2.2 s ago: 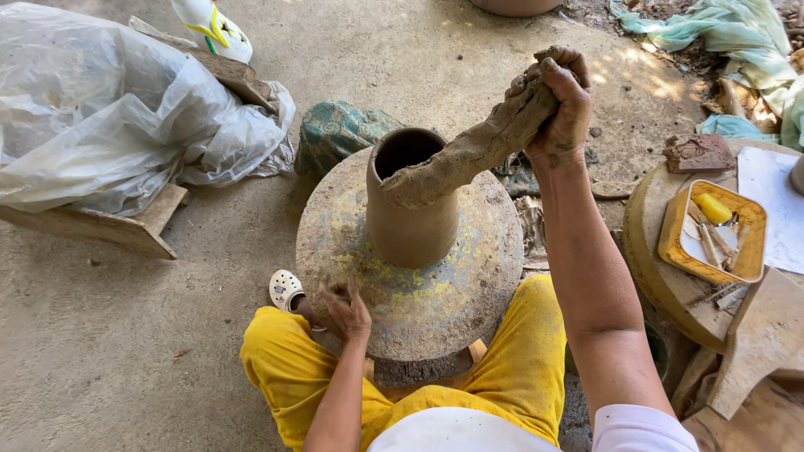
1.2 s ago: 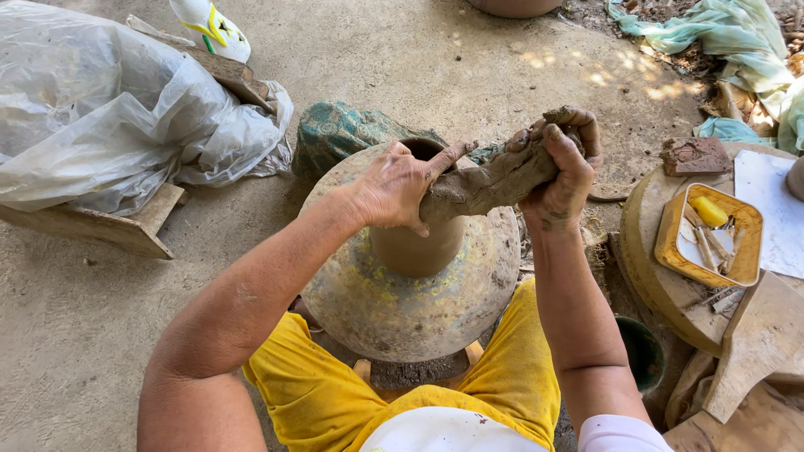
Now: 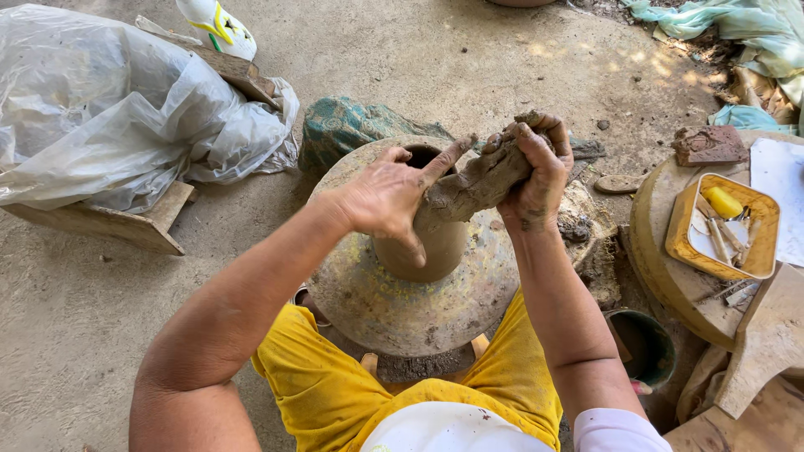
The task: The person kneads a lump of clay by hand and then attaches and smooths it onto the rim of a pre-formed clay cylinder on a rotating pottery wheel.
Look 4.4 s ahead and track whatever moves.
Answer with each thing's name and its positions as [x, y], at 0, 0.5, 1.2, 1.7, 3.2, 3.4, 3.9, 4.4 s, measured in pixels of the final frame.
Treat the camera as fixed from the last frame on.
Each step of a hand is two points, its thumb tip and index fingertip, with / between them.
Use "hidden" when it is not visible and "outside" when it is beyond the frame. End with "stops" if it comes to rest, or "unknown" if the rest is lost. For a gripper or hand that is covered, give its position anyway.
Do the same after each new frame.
thick clay coil: [484, 178] [477, 180] [461, 181] [451, 178] [437, 191] [432, 182] [428, 172] [419, 167]
hollow clay cylinder: [421, 234] [420, 238] [412, 241] [408, 244] [404, 243] [404, 241] stops
left hand: [421, 255]/[466, 138] [424, 253]/[458, 142] [432, 259]/[448, 126] [447, 260]/[447, 125] [424, 245]/[427, 124] [427, 230]/[428, 131] [430, 236]/[421, 127] [430, 228]/[413, 118]
right hand: [522, 133]/[532, 125] [510, 137]/[519, 126] [490, 144]/[496, 136] [482, 130]/[458, 119] [466, 201]/[473, 165] [461, 197]/[466, 161] [447, 191]/[445, 161] [465, 168]/[465, 130]

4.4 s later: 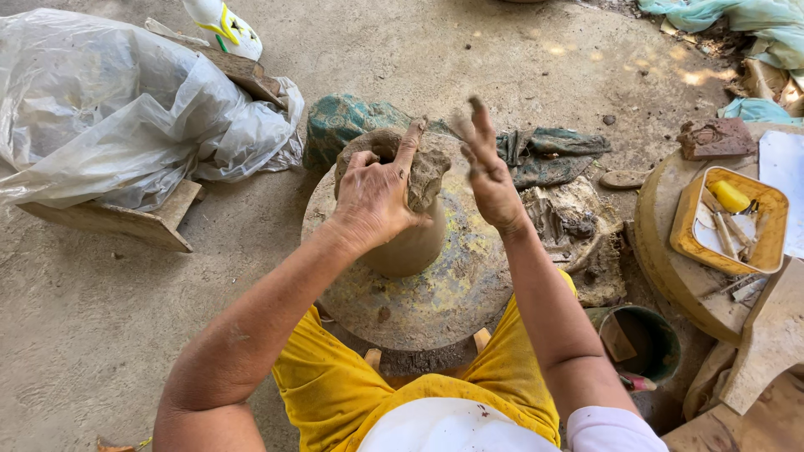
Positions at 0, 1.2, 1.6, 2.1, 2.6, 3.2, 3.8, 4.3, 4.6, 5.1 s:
thick clay coil: [417, 163] [397, 152] [393, 146] [392, 145] [390, 140] [389, 140] [405, 135] [411, 137] [402, 130] [396, 144]
hollow clay cylinder: [403, 234] [405, 229] [403, 227] [405, 225] [408, 219] [405, 218] [408, 213] [413, 215] [408, 212] [402, 218]
left hand: [429, 225]/[410, 114] [427, 223]/[405, 114] [432, 233]/[411, 112] [428, 223]/[414, 110] [426, 216]/[414, 107] [423, 217]/[417, 107] [427, 225]/[424, 109] [437, 218]/[435, 105] [450, 200]/[427, 97] [425, 193]/[420, 133]
right hand: [464, 164]/[464, 126] [475, 215]/[493, 200] [473, 192]/[490, 160] [476, 220]/[481, 197] [471, 248]/[486, 235] [456, 288]/[469, 272] [450, 302]/[458, 280] [462, 279]/[479, 242] [462, 272]/[479, 236] [480, 206]/[490, 206]

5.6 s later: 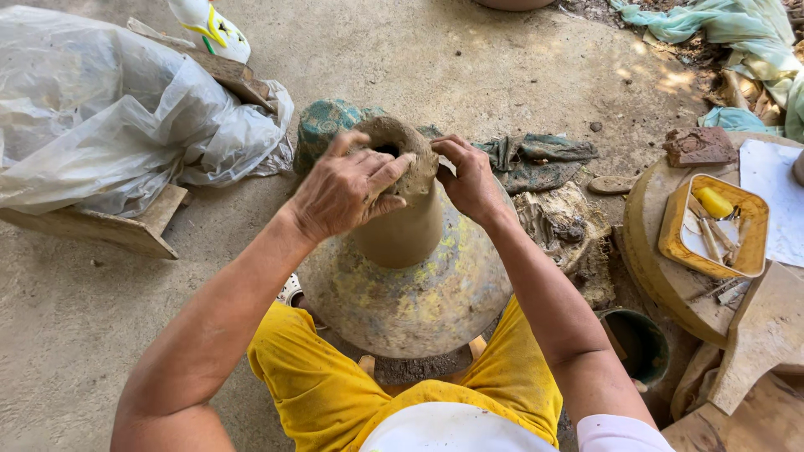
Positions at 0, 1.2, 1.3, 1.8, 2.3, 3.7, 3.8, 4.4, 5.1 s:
thick clay coil: [394, 148] [395, 164] [396, 173] [400, 164] [399, 167] [425, 158] [423, 162] [413, 147] [399, 147]
hollow clay cylinder: [400, 221] [394, 238] [396, 239] [404, 241] [406, 246] [420, 235] [419, 234] [415, 230] [409, 230]
left hand: [406, 202]/[411, 152] [425, 219]/[429, 144] [412, 226]/[423, 155] [436, 207]/[437, 151] [459, 194]/[445, 137] [451, 217]/[457, 146] [442, 210]/[459, 148] [452, 170]/[453, 122] [445, 173]/[447, 124]
right hand: [436, 168]/[429, 148] [437, 238]/[433, 234] [449, 217]/[453, 217] [445, 200]/[444, 181] [441, 230]/[444, 211] [461, 209]/[466, 181] [460, 206]/[467, 175] [452, 204]/[462, 178] [445, 197]/[453, 170]

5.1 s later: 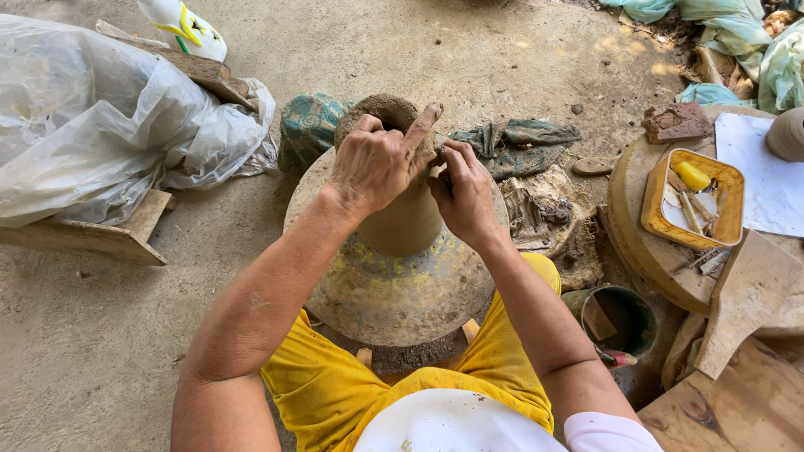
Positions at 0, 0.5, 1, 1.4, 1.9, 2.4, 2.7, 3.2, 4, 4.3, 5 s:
thick clay coil: [387, 128] [383, 129] [375, 129] [371, 128] [405, 147] [405, 147] [405, 147] [405, 147] [381, 162] [380, 161] [382, 148]
hollow clay cylinder: [401, 213] [397, 213] [395, 213] [390, 212] [404, 195] [404, 195] [404, 195] [404, 195] [390, 214] [391, 217] [393, 204]
left hand: [432, 154]/[432, 106] [418, 148]/[424, 93] [463, 142]/[420, 82] [467, 131]/[416, 73] [352, 131]/[327, 96] [318, 268]/[314, 250] [330, 270]/[323, 251] [323, 208]/[329, 197] [340, 206]/[342, 195] [316, 197]/[316, 175] [354, 198]/[325, 153]
right hand: [433, 179]/[440, 151] [424, 192]/[427, 172] [413, 199]/[424, 166] [395, 213]/[405, 187] [530, 261]/[545, 254] [687, 230]/[688, 218] [567, 202]/[604, 176] [503, 185]/[482, 165] [443, 174]/[438, 176] [457, 159]/[441, 146] [437, 149]/[439, 135]

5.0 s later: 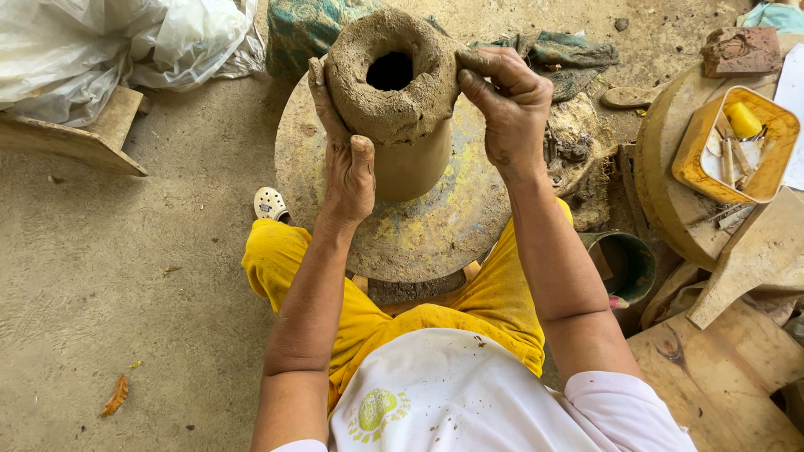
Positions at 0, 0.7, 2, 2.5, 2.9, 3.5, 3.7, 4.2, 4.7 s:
left hand: [352, 145]/[315, 77] [348, 137]/[349, 110] [311, 135]/[286, 83] [341, 122]/[315, 80] [296, 93]/[300, 34] [380, 46]/outside [375, 35]/outside [363, 31]/outside [366, 33]/outside
right hand: [463, 80]/[467, 61] [471, 124]/[493, 120] [481, 40]/[478, 32] [444, 33]/[440, 25] [519, 80]/[517, 35] [458, 237]/[470, 197] [456, 242]/[460, 205] [418, 267]/[428, 246] [389, 277]/[389, 258]

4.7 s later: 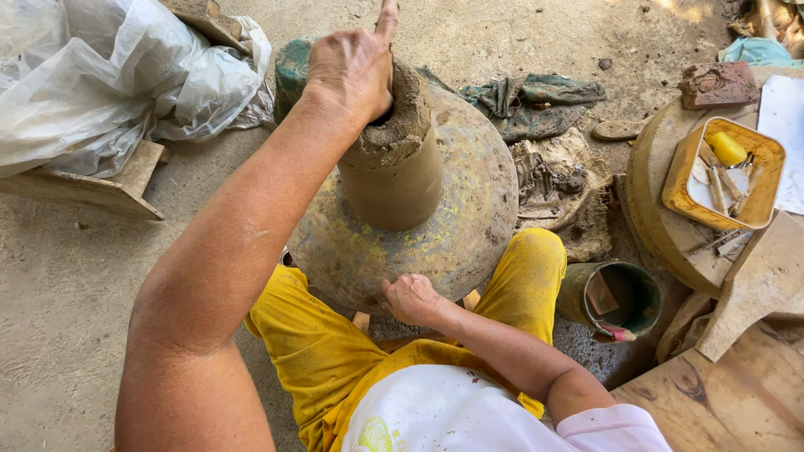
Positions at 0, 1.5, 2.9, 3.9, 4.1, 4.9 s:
left hand: [357, 79]/outside [374, 74]/outside [385, 96]/[399, 5] [378, 88]/[412, 6] [367, 100]/[379, 4] [366, 97]/[371, 5]
right hand: [389, 301]/[389, 283] [445, 246]/[456, 222] [444, 261]/[457, 246] [448, 252]/[461, 231] [439, 259]/[456, 243] [417, 280]/[425, 257]

